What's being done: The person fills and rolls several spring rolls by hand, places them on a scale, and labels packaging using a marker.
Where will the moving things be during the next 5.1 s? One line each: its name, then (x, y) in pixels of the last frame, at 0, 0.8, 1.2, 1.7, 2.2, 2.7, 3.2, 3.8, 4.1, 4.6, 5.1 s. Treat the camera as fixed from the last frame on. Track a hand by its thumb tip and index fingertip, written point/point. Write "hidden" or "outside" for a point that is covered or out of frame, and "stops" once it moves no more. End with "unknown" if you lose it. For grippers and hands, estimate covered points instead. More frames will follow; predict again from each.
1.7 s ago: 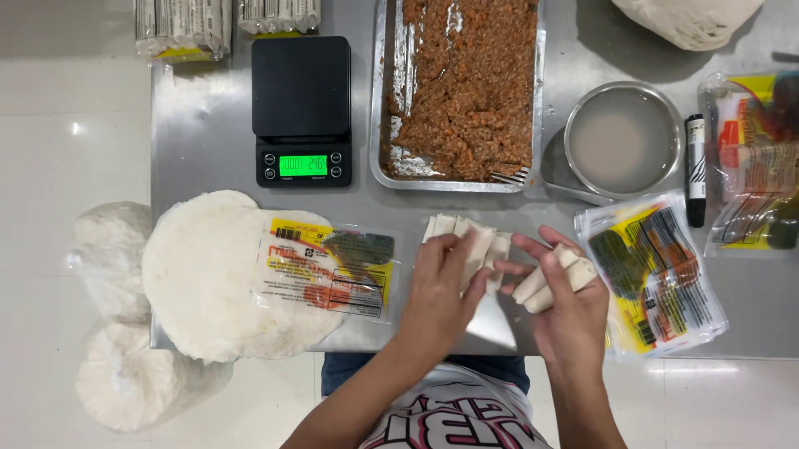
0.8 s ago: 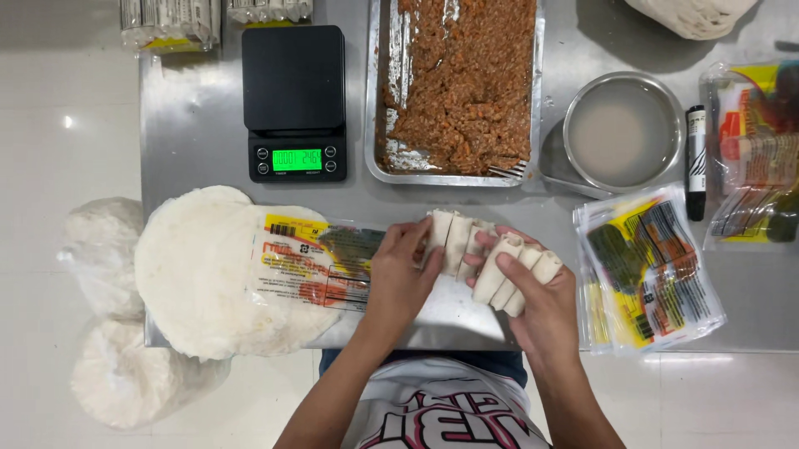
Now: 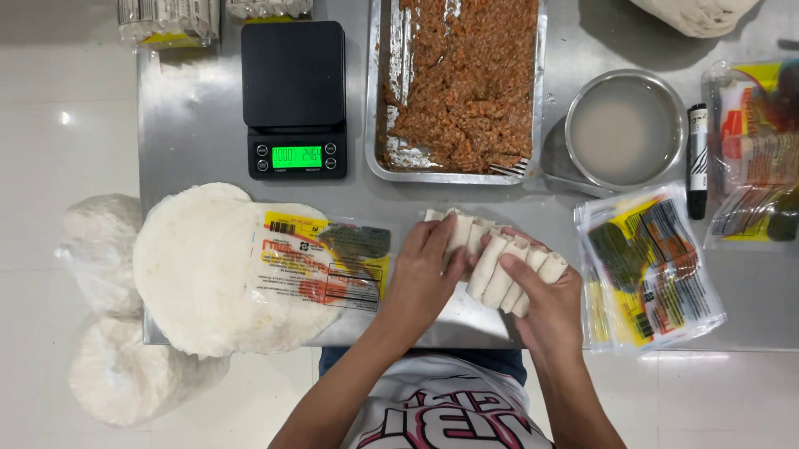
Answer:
bunch of white spring rolls: (516, 274) (533, 281) (497, 268) (474, 278) (429, 292) (456, 299) (384, 346) (392, 305) (395, 301) (360, 295) (356, 252)
printed clear plastic bag: (322, 262) (322, 262) (322, 262) (322, 262) (322, 262) (312, 292) (313, 267) (312, 271) (311, 287) (326, 291) (341, 246)
left hand: (456, 250)/(452, 218) (427, 247)/(432, 217) (455, 268)/(445, 232) (422, 265)/(432, 242) (418, 305)/(404, 256) (388, 371)/(384, 339) (350, 304)/(331, 284) (364, 335)/(361, 331) (378, 323)/(337, 267) (388, 338)/(370, 272) (407, 272)/(408, 262)
right hand: (490, 258)/(500, 233) (514, 271)/(527, 237) (484, 266)/(497, 231) (454, 285)/(472, 255) (448, 317)/(453, 261) (478, 318)/(489, 258) (405, 357)/(400, 307) (409, 314)/(421, 269) (401, 322)/(413, 270) (374, 316)/(372, 268) (405, 284)/(410, 242)

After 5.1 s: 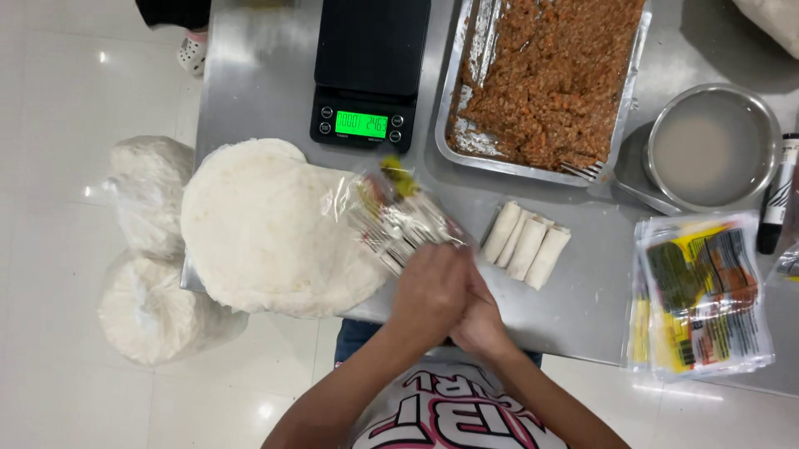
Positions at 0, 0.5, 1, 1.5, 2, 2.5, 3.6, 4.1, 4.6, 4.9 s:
bunch of white spring rolls: (409, 233) (394, 234) (397, 241) (395, 220) (378, 215) stops
bunch of white spring rolls: (526, 244) (526, 244) (526, 244) (526, 244) (538, 249) (569, 263) (588, 286) (597, 295) (582, 277) (616, 288)
printed clear plastic bag: (399, 224) (409, 250) (415, 260) (419, 252) (404, 232) stops
left hand: (468, 262)/(469, 251) (461, 277)/(450, 264) (375, 213)/(374, 186) (439, 252)/(443, 209) (500, 249)/(502, 206) (561, 284)/(556, 239) (548, 276)/(576, 292) (547, 292)/(557, 264) (539, 277)/(548, 241) (539, 261)/(544, 225)
right hand: (455, 274)/(463, 232) (444, 257)/(436, 228) (428, 315)/(406, 286) (428, 311)/(416, 292) (560, 274)/(580, 236) (560, 284)/(588, 243) (577, 276)/(565, 243) (566, 279)/(568, 249) (562, 260)/(569, 236) (577, 266)/(594, 243)

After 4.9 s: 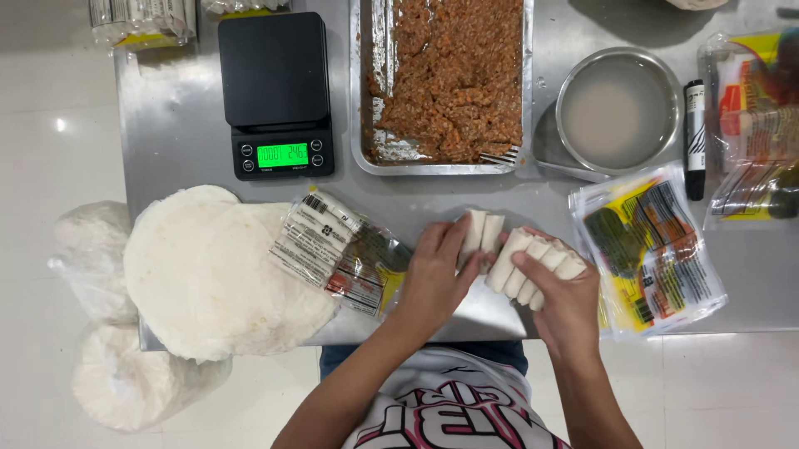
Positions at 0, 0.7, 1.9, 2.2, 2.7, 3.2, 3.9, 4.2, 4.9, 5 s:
bunch of white spring rolls: (315, 237) (315, 237) (315, 237) (315, 237) (334, 230) (349, 229) (341, 236) (338, 238) (331, 257) (334, 254)
bunch of white spring rolls: (534, 268) (554, 271) (482, 292) (452, 325) (429, 290) (409, 263) (395, 262) (390, 261) (349, 317) (351, 312)
printed clear plastic bag: (341, 251) (341, 251) (341, 251) (338, 252) (352, 254) (374, 249) (366, 248) (363, 249) (339, 287) (342, 283)
left hand: (474, 252)/(470, 217) (494, 252)/(494, 220) (469, 307)/(450, 258) (390, 293)/(386, 308) (388, 297)/(346, 238) (406, 294)/(401, 239) (419, 301)/(423, 269) (415, 307)/(414, 286) (329, 365)/(327, 337) (331, 361)/(325, 330)
right hand: (500, 252)/(514, 226) (536, 262)/(554, 229) (491, 311)/(498, 258) (470, 328)/(469, 278) (444, 303)/(458, 253) (420, 294)/(431, 238) (457, 299)/(442, 279) (437, 308)/(427, 283) (406, 313)/(375, 278) (391, 336)/(374, 274)

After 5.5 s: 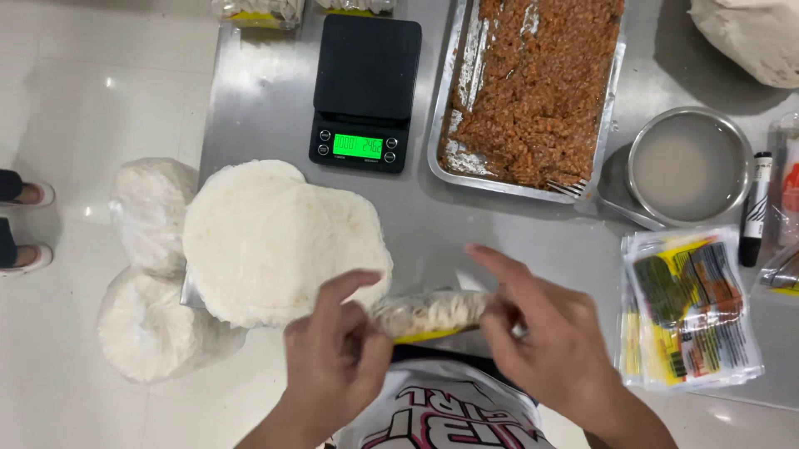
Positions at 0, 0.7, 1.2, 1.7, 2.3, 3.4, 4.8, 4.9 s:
bunch of white spring rolls: (428, 317) (444, 235) outside outside outside outside hidden hidden
bunch of white spring rolls: (432, 307) (448, 226) outside hidden hidden hidden hidden hidden
printed clear plastic bag: (429, 314) (442, 235) outside (357, 4) stops
printed clear plastic bag: (692, 307) (692, 307) (692, 307) (692, 307) (708, 302) (538, 298) (511, 317) (511, 317)
printed clear plastic bag: hidden hidden hidden hidden hidden (480, 281) (511, 250) (511, 250)
black and white marker: (755, 208) (755, 208) (755, 208) (755, 208) (755, 208) (755, 208) (663, 300) (513, 307)
left hand: (362, 342)/(375, 295) (405, 231)/(416, 222) outside (358, 135)/(362, 102) (414, 276)/(419, 268) (463, 316)/(469, 292) (534, 323)/(541, 274) (555, 322)/(545, 322)
right hand: (497, 319)/(475, 270) (535, 278)/(529, 249) (535, 279)/(529, 264) (536, 278)/(529, 265) (677, 323)/(681, 301) (531, 326)/(529, 307) (678, 309)/(655, 335) (551, 338)/(531, 340)

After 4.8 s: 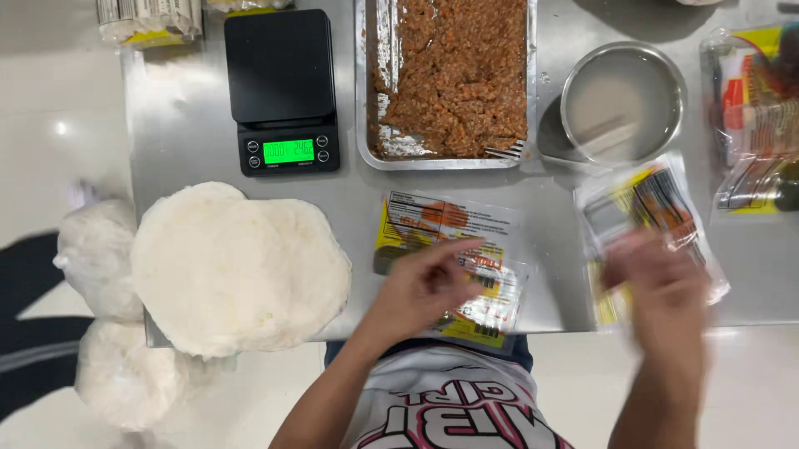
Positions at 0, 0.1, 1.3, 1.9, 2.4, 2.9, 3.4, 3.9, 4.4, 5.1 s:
black and white marker: (614, 243) (465, 281) (436, 251) (407, 281) (418, 284) (410, 277) (345, 268) (288, 270) (300, 271) (340, 276)
left hand: (482, 294)/(485, 243) (501, 290)/(494, 291) (463, 212)/(433, 229) (450, 256)/(437, 271) (436, 261)/(437, 283) (455, 274)/(439, 288) (382, 218)/(383, 213) (339, 227)/(323, 253) (354, 231)/(338, 257) (389, 229)/(372, 245)
right hand: (629, 249)/(610, 279) (509, 304)/(491, 310) (447, 310)/(455, 294) (476, 285)/(476, 248) (475, 284)/(475, 247) (475, 285)/(475, 248) (476, 285)/(475, 248) (473, 284)/(474, 247) (476, 287)/(476, 249) (495, 288)/(498, 251)

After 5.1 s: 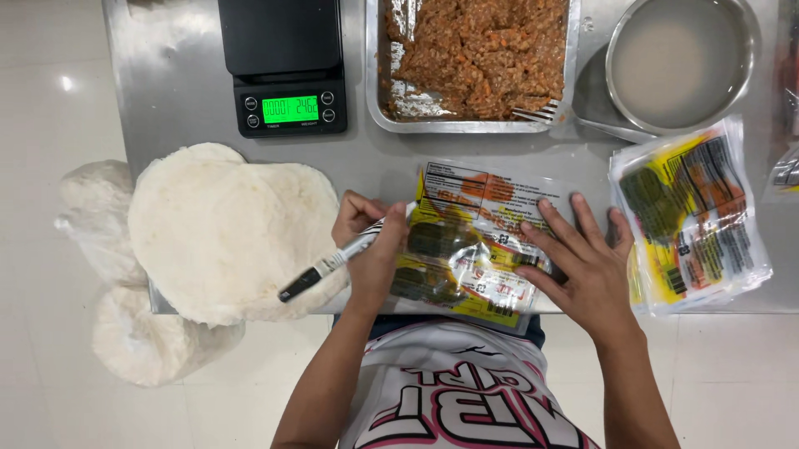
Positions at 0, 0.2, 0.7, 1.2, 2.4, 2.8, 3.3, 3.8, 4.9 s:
printed clear plastic bag: (464, 277) (464, 277) (464, 277) (464, 277) (464, 277) (464, 277) (655, 209) (665, 221) (665, 221)
printed clear plastic bag: (489, 197) (489, 197) (489, 197) (489, 197) (489, 197) (489, 197) (455, 230) (465, 210) (465, 210)
black and white marker: (348, 252) (360, 242) (379, 246) (362, 242) (346, 260) (315, 264) (402, 324) (419, 250) (372, 229)
left hand: (403, 202)/(384, 219) (415, 212)/(394, 236) (413, 214)/(392, 243) (419, 210)/(398, 230) (395, 234)/(378, 257) (374, 226)/(365, 246) (468, 285)/(464, 259) (478, 225)/(452, 241) (439, 204)/(428, 215)
right hand: (516, 268)/(522, 229) (517, 267)/(522, 228) (517, 268)/(522, 230) (516, 268)/(521, 230) (517, 268)/(523, 230) (517, 267)/(522, 230) (713, 265)/(712, 246) (491, 262)/(500, 221) (493, 259)/(502, 219)

